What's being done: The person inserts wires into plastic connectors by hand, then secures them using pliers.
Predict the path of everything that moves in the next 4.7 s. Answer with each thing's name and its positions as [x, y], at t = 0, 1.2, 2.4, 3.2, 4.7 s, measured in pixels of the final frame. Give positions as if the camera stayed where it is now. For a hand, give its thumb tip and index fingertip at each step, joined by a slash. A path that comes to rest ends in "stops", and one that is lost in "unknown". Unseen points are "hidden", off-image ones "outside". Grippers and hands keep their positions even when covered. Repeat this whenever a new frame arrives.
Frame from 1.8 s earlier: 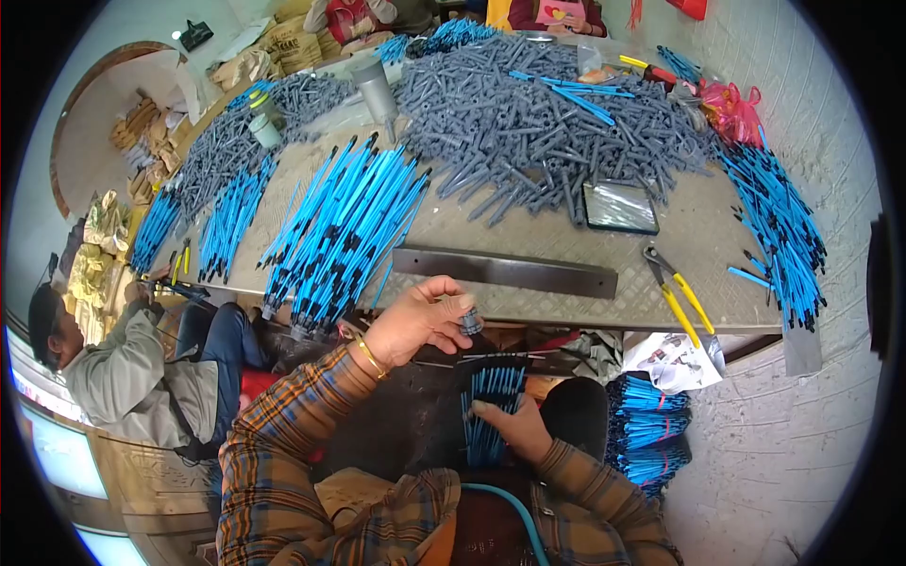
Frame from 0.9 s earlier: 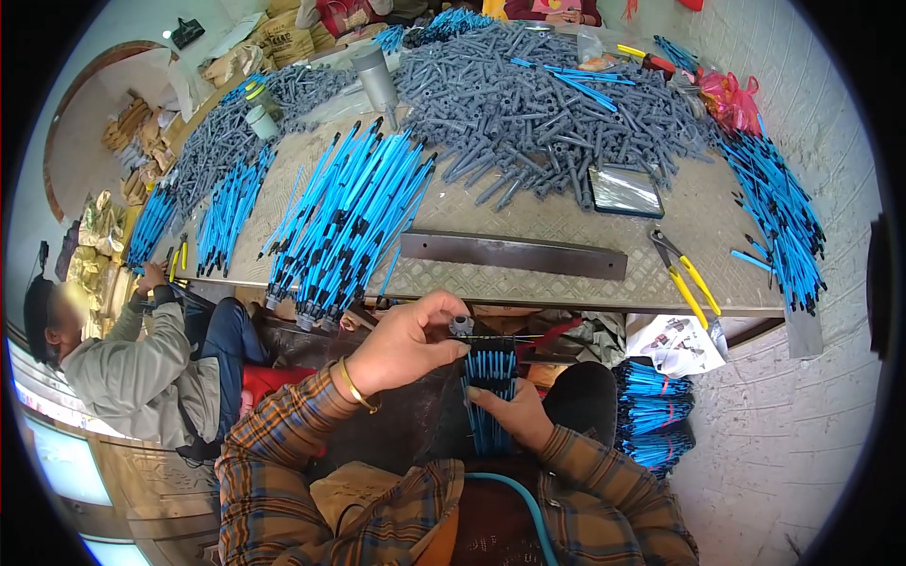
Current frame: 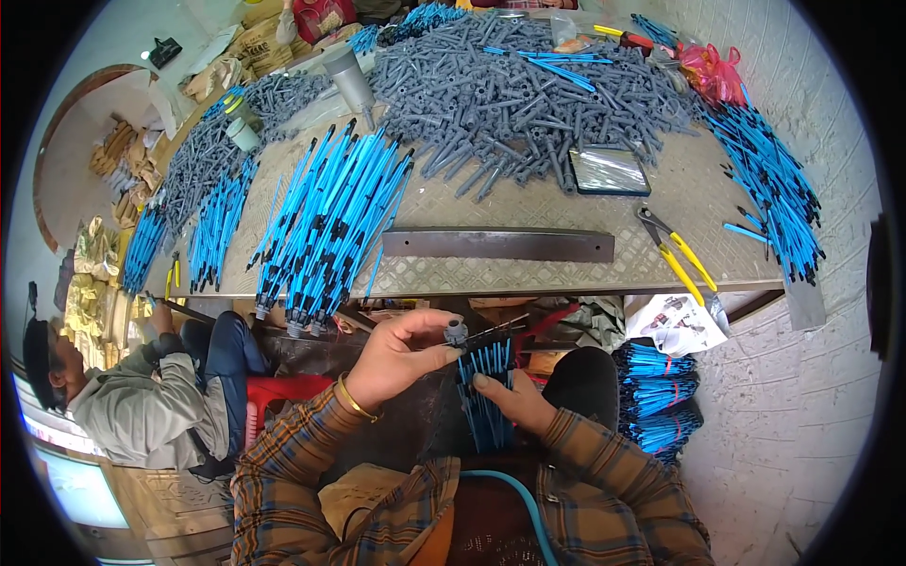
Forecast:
bundle of blue ribs with black tips: [486, 393] [481, 396] [479, 400] [491, 401] [503, 413]
gray plastic slotted connector: [456, 333] [463, 332] [459, 333] [481, 341] [501, 355]
left hand: [451, 354]/[457, 324] [459, 354]/[467, 316] [463, 362]/[469, 331] [490, 359]/[490, 335] [514, 376]/[516, 354]
right hand: [476, 380]/[469, 386] [479, 376]/[469, 388] [469, 385]/[472, 391] [492, 388]/[483, 370] [511, 399]/[501, 385]

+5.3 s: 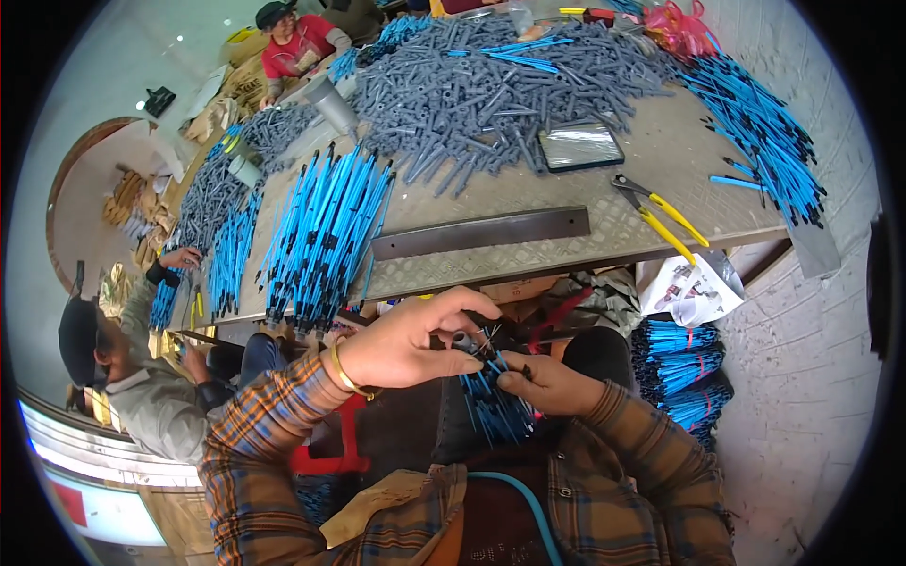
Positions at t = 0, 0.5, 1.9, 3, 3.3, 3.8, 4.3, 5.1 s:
bundle of blue ribs with black tips: [494, 399] [491, 393] [489, 394] [487, 383] [485, 387] [484, 397] [500, 394] [489, 426]
gray plastic slotted connector: [464, 342] [465, 336] [474, 330] [452, 321] [458, 325] [458, 336] [477, 332] [479, 378]
left hand: [475, 373]/[494, 323] [488, 351]/[480, 327] [495, 346]/[493, 322] [461, 330]/[482, 321] [475, 334]/[479, 328] [487, 343]/[479, 334] [511, 338]/[501, 331] [509, 379]/[493, 370]
right hand: [500, 381]/[494, 380] [493, 375]/[490, 363] [509, 391]/[495, 351] [490, 368]/[493, 356] [491, 373]/[497, 363] [493, 379]/[500, 372] [504, 375]/[509, 364] [497, 406]/[500, 395]

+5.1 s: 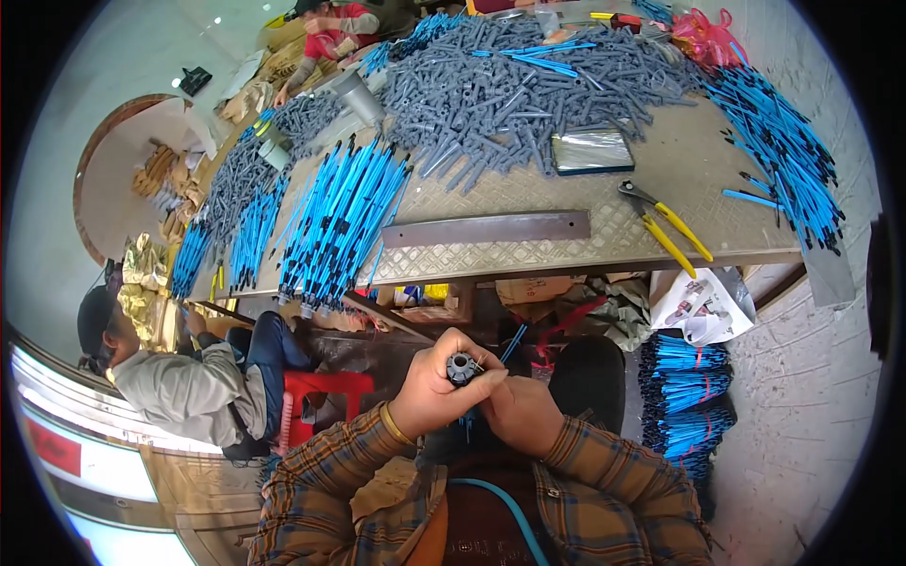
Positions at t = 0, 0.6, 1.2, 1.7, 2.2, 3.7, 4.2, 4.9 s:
bundle of blue ribs with black tips: [467, 416] [420, 412] [419, 403] [423, 398] [438, 395] [428, 396] [423, 405] [427, 399]
gray plastic slotted connector: [462, 368] [428, 363] [432, 351] [439, 343] [454, 340] [436, 347] [438, 372] [438, 358]
yellow-handled pliers: [664, 225] [664, 225] [664, 225] [664, 225] [664, 225] [501, 312] [505, 417] [508, 390]
left hand: [491, 372]/[476, 361] [455, 371]/[439, 353] [458, 366]/[442, 346] [464, 356]/[446, 337] [476, 354]/[460, 340] [461, 364]/[449, 344] [458, 412]/[454, 370] [463, 404]/[472, 357]
right hand: [479, 399]/[483, 388] [445, 374]/[441, 349] [453, 346]/[457, 345] [459, 342]/[454, 328] [483, 344]/[476, 326] [543, 302]/[526, 284] [529, 423]/[511, 448] [539, 435]/[520, 386]

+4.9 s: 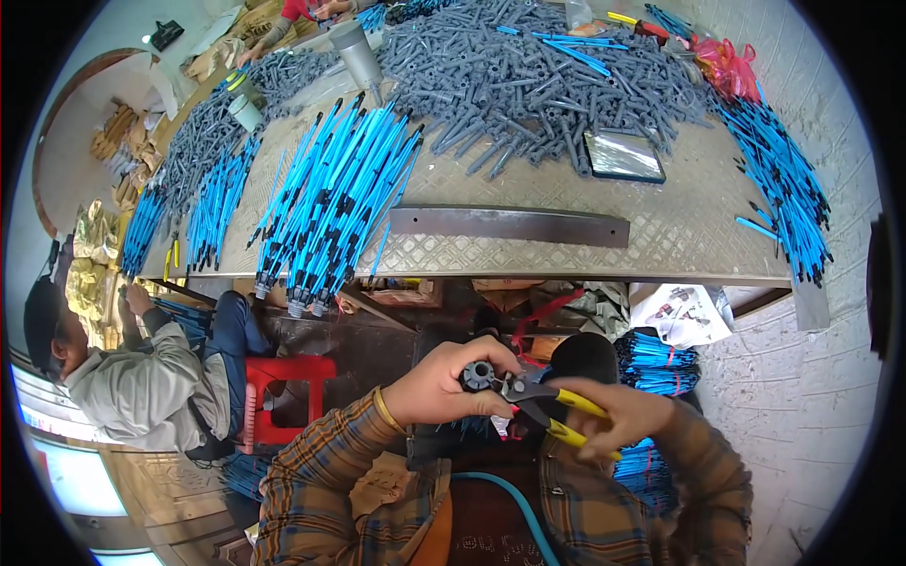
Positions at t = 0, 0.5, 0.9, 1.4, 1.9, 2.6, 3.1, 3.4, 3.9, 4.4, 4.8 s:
gray plastic slotted connector: [478, 375] [475, 372] [467, 369] [476, 364] [465, 364] [488, 384] [478, 380] [470, 369] [436, 367] [422, 369] [434, 365]
yellow-handled pliers: [552, 406] [550, 404] [546, 404] [545, 402] [539, 399] [566, 418] [557, 410] [555, 400] [544, 379] [541, 387] [481, 346]
left hand: [511, 426]/[518, 374] [508, 424]/[518, 374] [498, 425]/[508, 373] [507, 420]/[518, 364] [499, 413]/[508, 359] [518, 434]/[536, 378] [512, 424]/[526, 380] [506, 405]/[510, 376] [481, 403]/[490, 344] [460, 405]/[477, 351] [471, 394]/[469, 331]
right hand: [584, 450]/[556, 399] [582, 446]/[557, 397] [574, 451]/[549, 403] [571, 445]/[541, 420] [570, 453]/[536, 429] [587, 426]/[564, 434] [571, 428]/[554, 434] [562, 426]/[555, 425] [559, 413]/[561, 394] [546, 424]/[531, 403] [481, 392]/[477, 369]

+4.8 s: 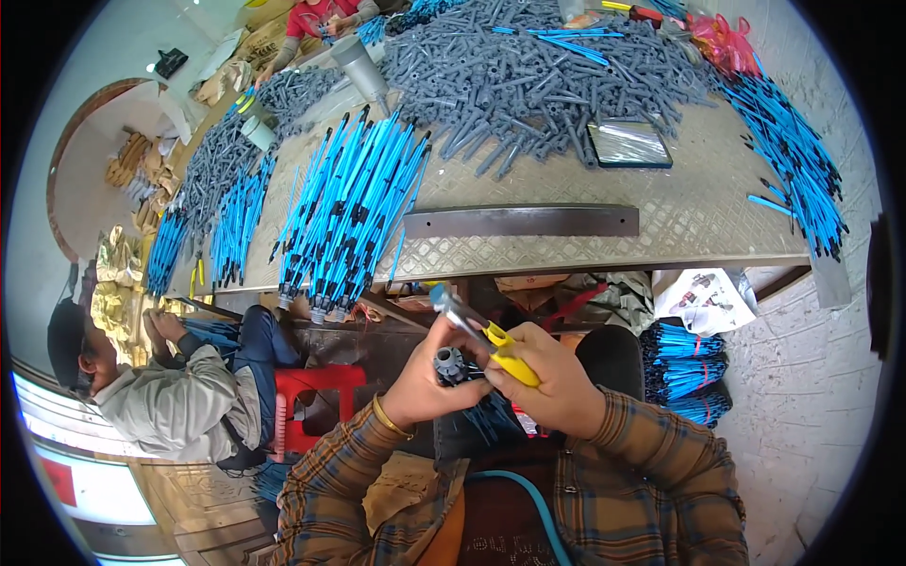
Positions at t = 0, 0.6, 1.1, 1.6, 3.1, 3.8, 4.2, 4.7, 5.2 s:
gray plastic slotted connector: [449, 361] [450, 357] [466, 371] [469, 373] [479, 368] [488, 371] [472, 365] [480, 370] [488, 364]
yellow-handled pliers: [488, 338] [557, 377] [554, 381] [553, 382] [554, 414] [556, 430] [551, 398] [556, 415] [558, 412]
left hand: [486, 388]/[480, 326] [486, 383]/[491, 340] [500, 398]/[505, 363] [501, 403]/[509, 367] [503, 407]/[509, 369] [509, 420]/[520, 376] [503, 412]/[508, 370] [506, 418]/[513, 373] [510, 416]/[526, 364]
right hand: [494, 385]/[489, 362] [583, 406]/[566, 376] [581, 415]/[557, 383] [583, 414]/[563, 388] [575, 427]/[552, 389] [580, 440]/[532, 448] [572, 438]/[552, 386] [574, 441]/[544, 430] [576, 437]/[559, 436]

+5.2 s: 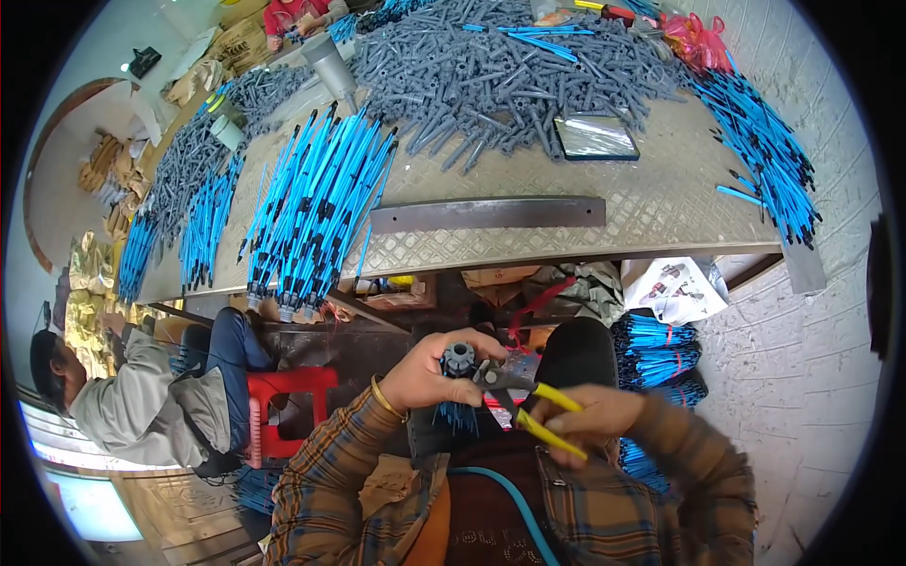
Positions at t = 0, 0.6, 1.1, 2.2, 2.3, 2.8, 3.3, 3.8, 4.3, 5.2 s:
bundle of blue ribs with black tips: [456, 410] [452, 416] [456, 411] [465, 353] [507, 344] [487, 403] [464, 473] [432, 442] [450, 465] [474, 458]
gray plastic slotted connector: [459, 358] [451, 365] [451, 358] [310, 259] [357, 266] hidden hidden hidden hidden hidden
yellow-handled pliers: [532, 405] [538, 395] [532, 396] [691, 218] stops
left hand: [484, 409]/[497, 357] [486, 411]/[501, 371] [487, 396]/[487, 375] [336, 253]/[362, 224] [364, 256]/[390, 237] [420, 354]/[436, 353] [449, 465]/[456, 466] [426, 425]/[430, 433] [444, 442]/[448, 445] [457, 461]/[465, 455]
right hand: [552, 429]/[534, 429] [560, 411]/[547, 420] [540, 422]/[537, 413] [643, 297]/[648, 231] [574, 357]/[588, 269] [492, 425]/[462, 381] [496, 481]/[445, 437] [509, 438]/[453, 369] [464, 467]/[445, 432] [483, 463]/[485, 447]

